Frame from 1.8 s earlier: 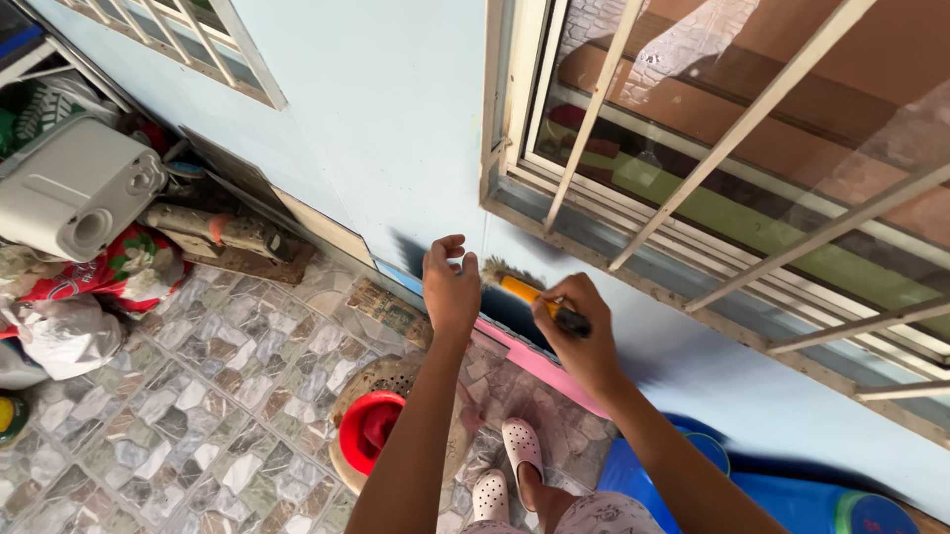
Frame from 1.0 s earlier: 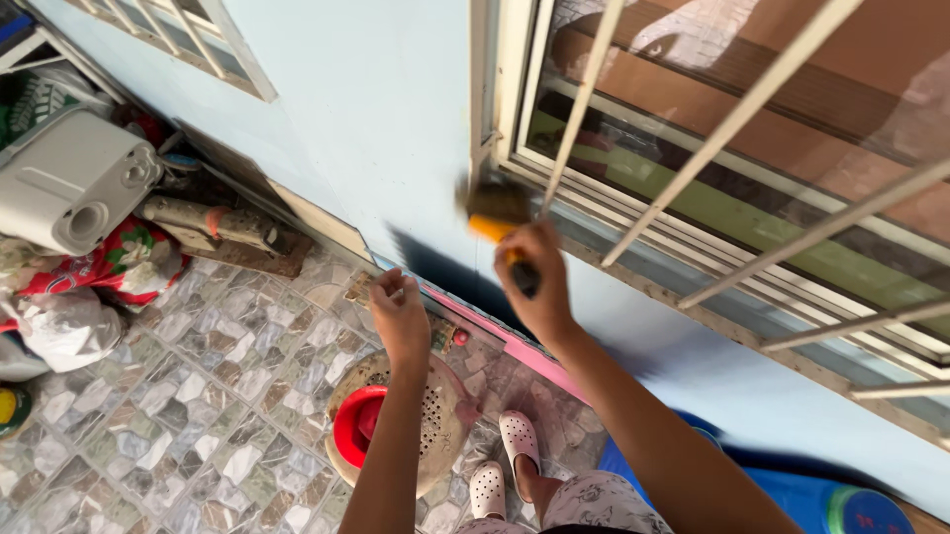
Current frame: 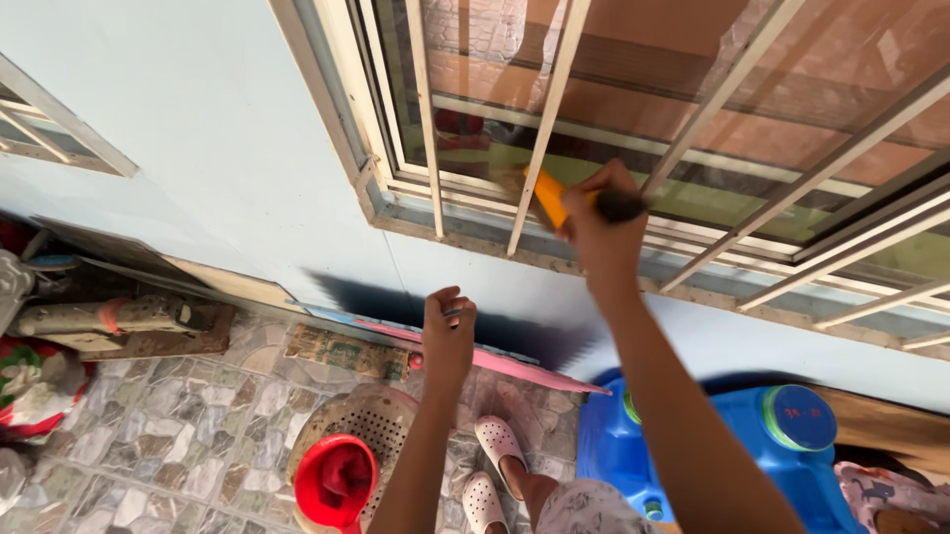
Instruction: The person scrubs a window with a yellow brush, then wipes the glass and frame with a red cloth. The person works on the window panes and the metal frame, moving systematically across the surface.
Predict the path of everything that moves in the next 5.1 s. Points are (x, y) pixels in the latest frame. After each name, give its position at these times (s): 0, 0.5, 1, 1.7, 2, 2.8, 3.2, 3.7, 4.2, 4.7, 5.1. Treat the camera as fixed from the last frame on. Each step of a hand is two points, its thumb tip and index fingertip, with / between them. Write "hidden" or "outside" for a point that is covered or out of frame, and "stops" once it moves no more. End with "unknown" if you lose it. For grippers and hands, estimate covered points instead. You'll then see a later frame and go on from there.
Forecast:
yellow paintbrush with black handle tip: (558, 200) (585, 231) (545, 288) (465, 227) (460, 265) outside outside outside outside outside hidden
left hand: (468, 307)/(456, 293) (459, 297)/(448, 284) (455, 315)/(442, 303) (438, 327)/(424, 314) (434, 302)/(431, 297) outside outside outside (124, 172)/(98, 176) outside unknown
right hand: (564, 191)/(578, 195) (600, 232)/(615, 233) (558, 300)/(570, 299) (479, 237)/(492, 232) (466, 281)/(477, 277) (404, 118)/outside outside outside (318, 93)/(311, 40) outside unknown

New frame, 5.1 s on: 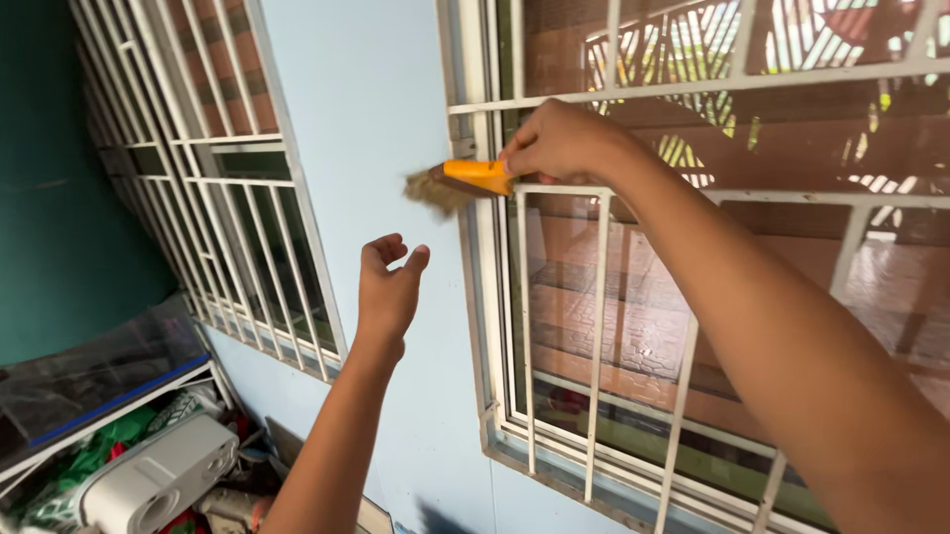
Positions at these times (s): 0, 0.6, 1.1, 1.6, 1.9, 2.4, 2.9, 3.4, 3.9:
yellow paintbrush with black handle tip: (479, 177) (449, 177) (449, 13) (395, 65) (457, 96) (416, 152) (455, 17) outside outside
left hand: (424, 249)/(399, 241) (424, 187)/(397, 181) (378, 145)/(342, 129) (384, 143)/(349, 122) (379, 154)/(347, 127) (362, 122)/(327, 114) (320, 42)/(271, 16) (341, 40)/(295, 5) outside
right hand: (508, 175)/(506, 171) (485, 175)/(478, 166) (484, 20)/(481, 12) (435, 36)/(440, 46) (474, 99)/(477, 100) (453, 133)/(446, 133) outside outside outside

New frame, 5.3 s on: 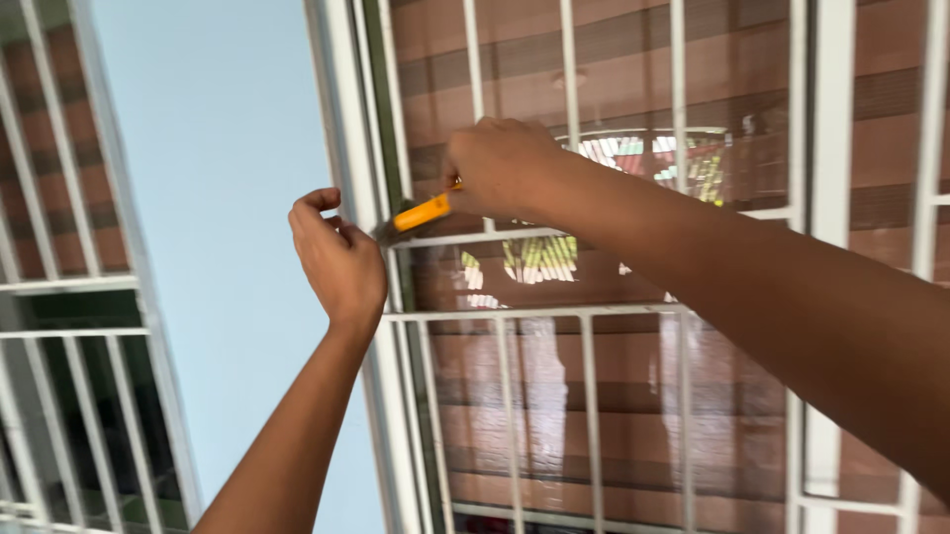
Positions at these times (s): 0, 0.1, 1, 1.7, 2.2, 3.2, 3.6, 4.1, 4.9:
yellow paintbrush with black handle tip: (425, 212) (462, 216) (418, 212) (432, 273) (521, 270) (762, 228) (443, 216) (561, 174) (773, 145)
left hand: (344, 232)/(338, 204) (356, 237)/(348, 207) (418, 233)/(413, 206) (357, 313)/(339, 287) (440, 285)/(436, 259) (530, 266)/(531, 240) (419, 258)/(408, 247) (494, 259)/(480, 231) (492, 296)/(479, 265)
right hand: (454, 199)/(453, 186) (503, 207)/(508, 203) (416, 228)/(410, 194) (415, 243)/(429, 248) (484, 267)/(513, 249) (734, 190)/(771, 193) (432, 192)/(447, 183) (540, 149)/(551, 148) (767, 151)/(782, 146)

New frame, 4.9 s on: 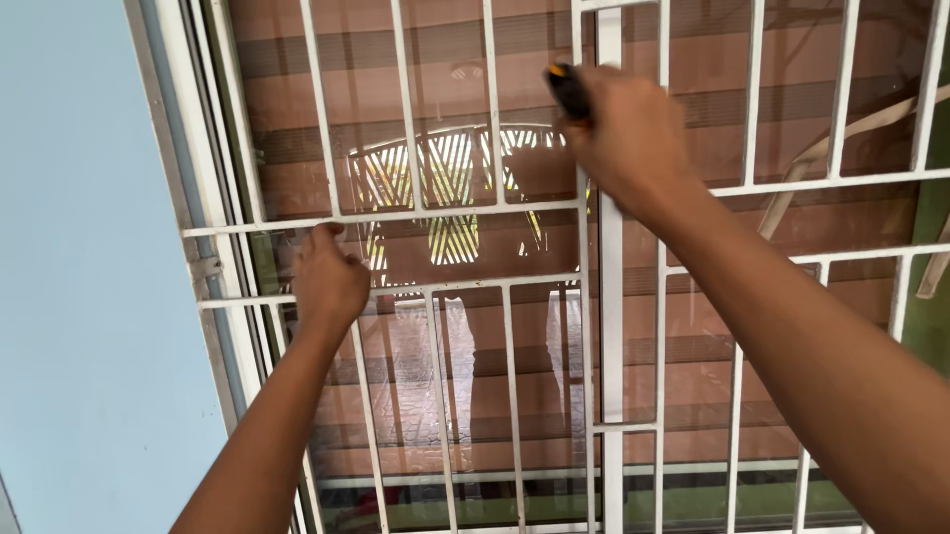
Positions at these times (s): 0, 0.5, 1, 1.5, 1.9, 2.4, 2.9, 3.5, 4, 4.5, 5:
yellow paintbrush with black handle tip: (579, 119) (403, 210) (428, 179) (606, 181) (681, 181) (759, 140) (686, 266) (839, 263) outside outside outside
left hand: (351, 260)/(336, 228) (276, 297)/(264, 264) (232, 302)/(209, 280) (459, 253)/(445, 222) (551, 225)/(538, 191) (575, 234)/(562, 193) (550, 221)/(555, 220) (672, 241)/(656, 212) (780, 257)/(785, 219) (863, 291)/(858, 237) (864, 291)/(870, 245)
right hand: (575, 123)/(585, 120) (389, 230)/(397, 221) (404, 173)/(422, 155) (611, 170)/(624, 169) (719, 165)/(732, 164) (782, 103)/(798, 101) (699, 246)/(720, 239) (870, 238)/(878, 240) outside outside outside

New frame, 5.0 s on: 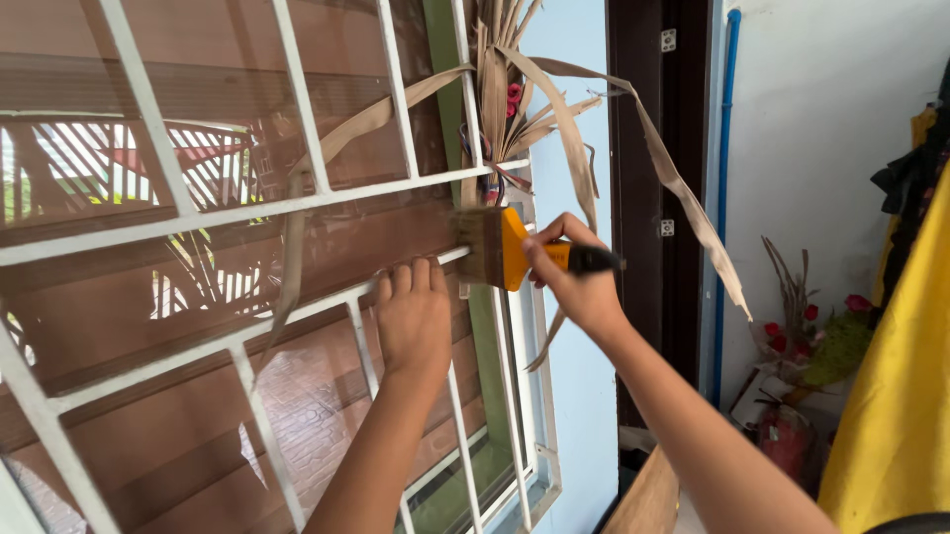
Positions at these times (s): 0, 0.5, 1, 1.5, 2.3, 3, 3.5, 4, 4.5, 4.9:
yellow paintbrush with black handle tip: (520, 249) (531, 199) (492, 202) (515, 205) (538, 307) (542, 220) (560, 167) (526, 179) (527, 201) (540, 213)
left hand: (433, 301)/(426, 255) (390, 267)/(369, 205) (371, 260)/(359, 191) (386, 267)/(367, 199) (426, 280)/(420, 261) (421, 281)/(427, 259) (416, 280)/(423, 261) (413, 214)/(411, 166) (418, 224)/(402, 169) (422, 231)/(398, 171)
right hand: (532, 240)/(544, 249) (521, 189)/(539, 199) (508, 203)/(519, 204) (511, 201)/(524, 202) (533, 298)/(545, 299) (551, 205)/(562, 208) (554, 157)/(566, 165) (523, 168)/(541, 161) (521, 188)/(534, 187) (534, 203)/(546, 197)

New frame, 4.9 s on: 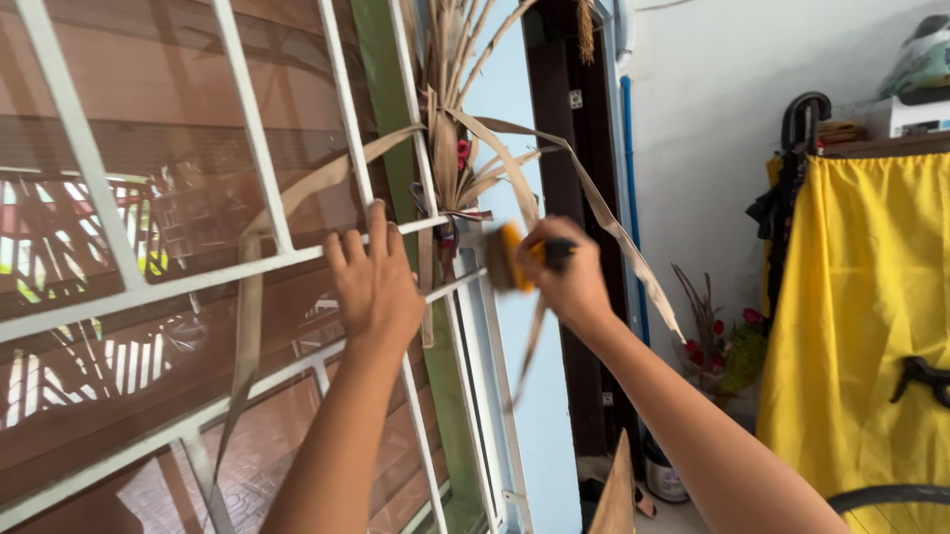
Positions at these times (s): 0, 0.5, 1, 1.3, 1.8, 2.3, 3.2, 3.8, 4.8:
yellow paintbrush with black handle tip: (520, 257) (509, 234) (522, 217) (452, 168) (445, 144) (444, 183) (442, 117) (323, 287) outside
left hand: (409, 281)/(384, 226) (410, 278)/(384, 231) (400, 286)/(384, 225) (390, 259)/(371, 201) (299, 216)/(295, 153) (280, 238)/(272, 189) (89, 197)/(81, 142) (184, 308)/(177, 254) outside/(361, 520)
right hand: (514, 248)/(524, 243) (520, 235)/(524, 232) (522, 198)/(531, 200) (443, 150)/(459, 148) (450, 122)/(459, 127) (459, 151)/(472, 152) (399, 89)/(414, 82) (336, 242)/(350, 225) (511, 506)/(515, 507)

